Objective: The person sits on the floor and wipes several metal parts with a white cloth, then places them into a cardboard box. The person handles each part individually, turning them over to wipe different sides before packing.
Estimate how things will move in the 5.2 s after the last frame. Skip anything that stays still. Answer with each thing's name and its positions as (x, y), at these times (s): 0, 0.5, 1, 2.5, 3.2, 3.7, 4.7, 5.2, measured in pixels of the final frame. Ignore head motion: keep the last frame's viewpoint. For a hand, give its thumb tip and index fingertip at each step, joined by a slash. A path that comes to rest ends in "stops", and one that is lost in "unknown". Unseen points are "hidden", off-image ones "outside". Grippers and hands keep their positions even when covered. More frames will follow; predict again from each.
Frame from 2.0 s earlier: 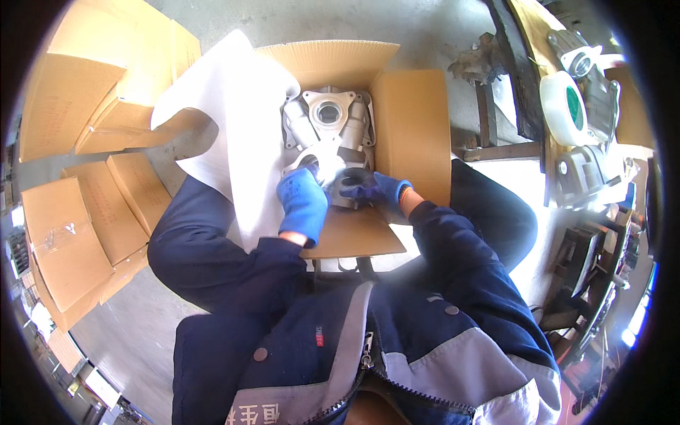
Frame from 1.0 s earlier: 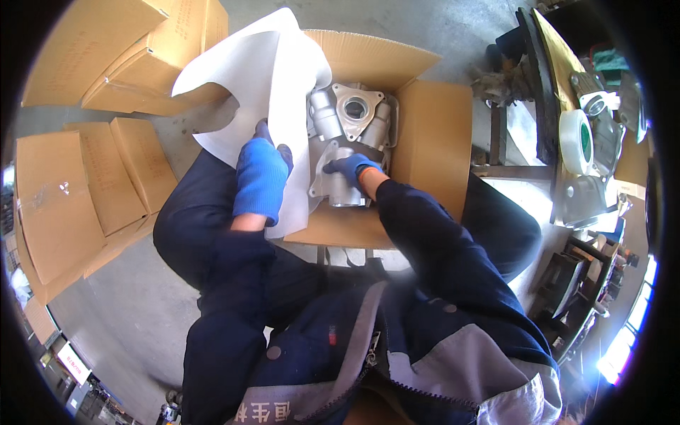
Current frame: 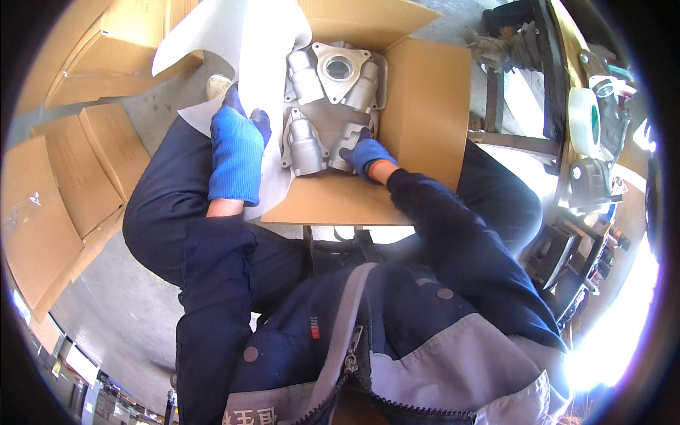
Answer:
silver metal housing with triangular flange: (348, 147) (347, 153) (345, 145) (350, 138) (350, 153) (366, 147) stops
silver metal housing with triangular flange: (590, 183) (590, 183) (590, 183) (590, 183) (590, 183) (590, 183) (600, 207) (410, 118)
left hand: (261, 106)/(244, 79) (322, 127)/(319, 114) (356, 146)/(346, 147) (364, 146)/(342, 136) (354, 144)/(344, 139) (346, 173)/(345, 166) (478, 190)/(487, 126) (404, 176)/(411, 146)
right hand: (345, 152)/(370, 130) (365, 153)/(356, 141) (367, 157)/(362, 138) (466, 141)/(456, 124) (459, 139)/(448, 124) (579, 179)/(569, 172) (613, 216)/(617, 207) (574, 210)/(562, 186)

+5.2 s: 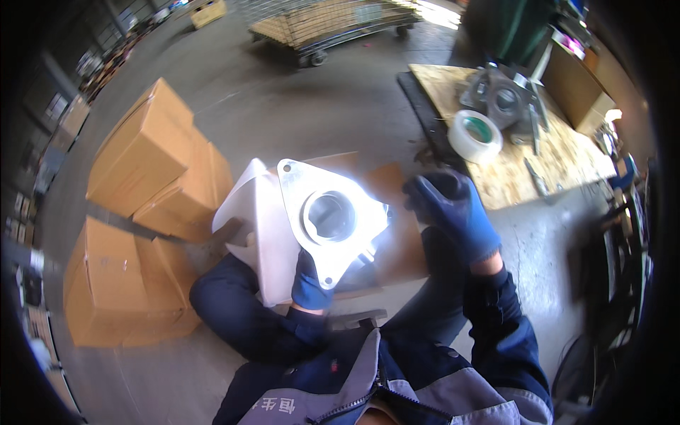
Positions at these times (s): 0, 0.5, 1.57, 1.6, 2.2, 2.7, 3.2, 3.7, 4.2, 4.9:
silver metal housing with triangular flange: (329, 218) (279, 212) (338, 259) (338, 260) (337, 264) stops
white foam wrapping sheet: (263, 223) (263, 223) (263, 223) (263, 223) (263, 223) (261, 234) (244, 229) (248, 217) stops
left hand: (340, 250)/(337, 233) (279, 244)/(282, 227) (256, 232)/(241, 214) (256, 233)/(241, 215) (240, 245)/(221, 236) (261, 287)/(266, 288) (234, 266)/(222, 250) (246, 253)/(238, 243) (248, 256)/(242, 250) (251, 260)/(242, 253)
right hand: (414, 193)/(410, 190) (370, 192)/(356, 178) (333, 285)/(323, 264) (333, 285)/(322, 265) (334, 288)/(318, 276) (348, 226)/(356, 231) (382, 230)/(379, 232) (345, 262)/(335, 248) (332, 259)/(334, 256) (338, 211)/(342, 210)

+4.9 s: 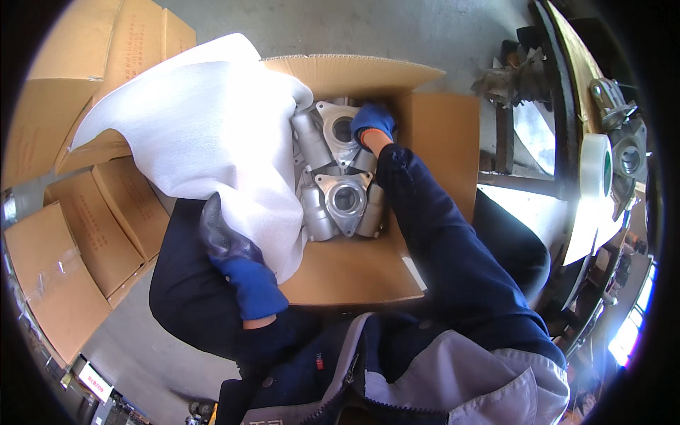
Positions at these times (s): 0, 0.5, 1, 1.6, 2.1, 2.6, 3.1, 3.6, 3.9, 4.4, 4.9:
silver metal housing with triangular flange: (343, 130) (391, 143) (528, 227) (629, 226) (613, 281) (623, 220) (627, 226) (632, 233) hidden hidden hidden
silver metal housing with triangular flange: (629, 157) (629, 157) (629, 157) (629, 157) (629, 157) (629, 157) (629, 157) (623, 137) hidden (400, 194) (230, 220)
white foam wrapping sheet: (223, 133) (169, 117) stops
left hand: (229, 209)/(214, 195) (187, 272)/(131, 264) (491, 279)/(494, 187) (566, 273)/(608, 214) (609, 336)/(645, 259) (456, 218)/(450, 134) (420, 223)/(395, 157) (405, 278)/(376, 208) (596, 290)/(586, 185) (404, 306)/(389, 275) (284, 305)/(238, 282)
right hand: (358, 119)/(362, 117) (402, 130)/(421, 96) (592, 366)/(616, 324) (575, 381)/(592, 345) (592, 313)/(592, 287) (622, 224)/(619, 229) unknown

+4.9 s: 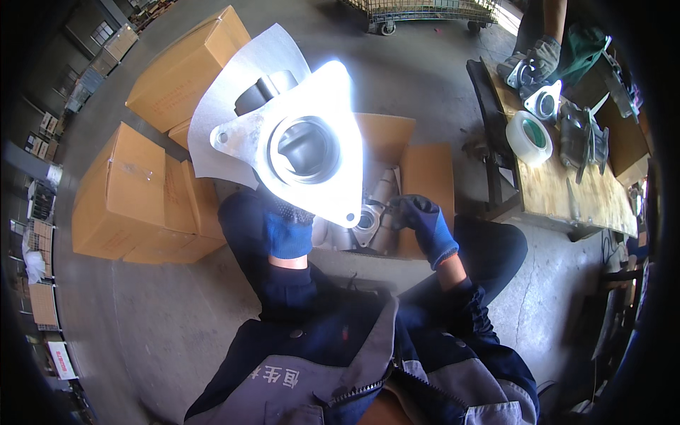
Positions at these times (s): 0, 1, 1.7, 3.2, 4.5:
silver metal housing with triangular flange: (297, 147) (317, 171) (390, 216) (371, 185) hidden
white foam wrapping sheet: (236, 106) (236, 106) (236, 106) (278, 100) (408, 151)
left hand: (310, 181)/(295, 158) (301, 191)/(299, 172) (385, 216)/(392, 166) (283, 152)/(275, 126) (431, 240)/(435, 239)
right hand: (404, 200)/(394, 201) (399, 215)/(389, 216) (392, 236)/(395, 188) (365, 193)/(376, 186) (380, 198)/(377, 188)

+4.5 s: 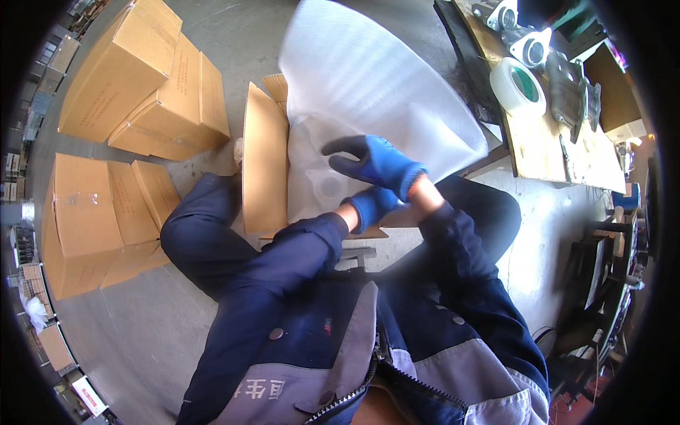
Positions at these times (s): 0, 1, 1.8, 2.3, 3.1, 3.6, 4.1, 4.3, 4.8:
silver metal housing with triangular flange: (499, 15) (499, 15) (499, 15) (499, 15) (499, 15) (477, 13) (474, 0) outside (297, 170)
white foam wrapping sheet: (367, 112) (363, 143) (343, 151) (357, 136) (368, 147) stops
left hand: (407, 206)/(411, 203) (315, 134)/(315, 136) (336, 149)/(334, 139) (345, 176)/(343, 168) (326, 196)/(324, 190) (300, 177)/(304, 165) (262, 104)/(269, 90) (277, 51)/(327, 50) (332, 172)/(320, 123)
right hand: (340, 171)/(335, 158) (344, 202)/(344, 199) (341, 228)/(342, 224) (338, 215)/(344, 215) (537, 124)/(530, 110) outside/(503, 2) outside outside (404, 53)/outside

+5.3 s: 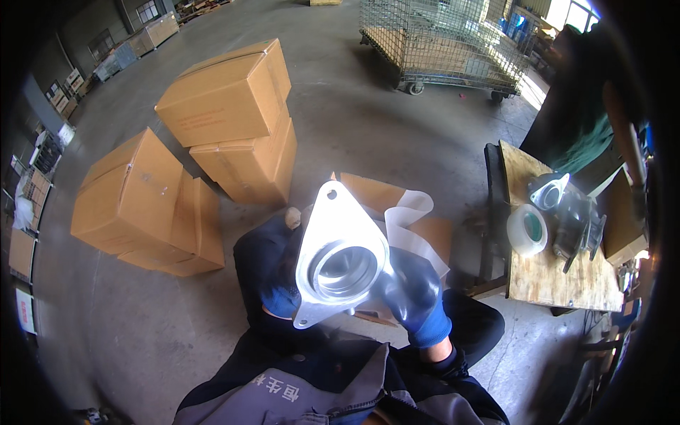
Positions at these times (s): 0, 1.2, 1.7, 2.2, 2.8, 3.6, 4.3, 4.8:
silver metal housing with triangular flange: (338, 260) (346, 219) (339, 204) hidden hidden hidden hidden (308, 191)
left hand: (329, 257)/(318, 225) (319, 264)/(304, 237) (321, 205)/(362, 195) unknown
right hand: (378, 282)/(382, 255) (424, 255)/(408, 249) (391, 284)/(380, 290) (386, 288)/(377, 293) (392, 293)/(383, 298) (385, 293)/(378, 300) (382, 294)/(377, 297) (390, 293)/(382, 301)

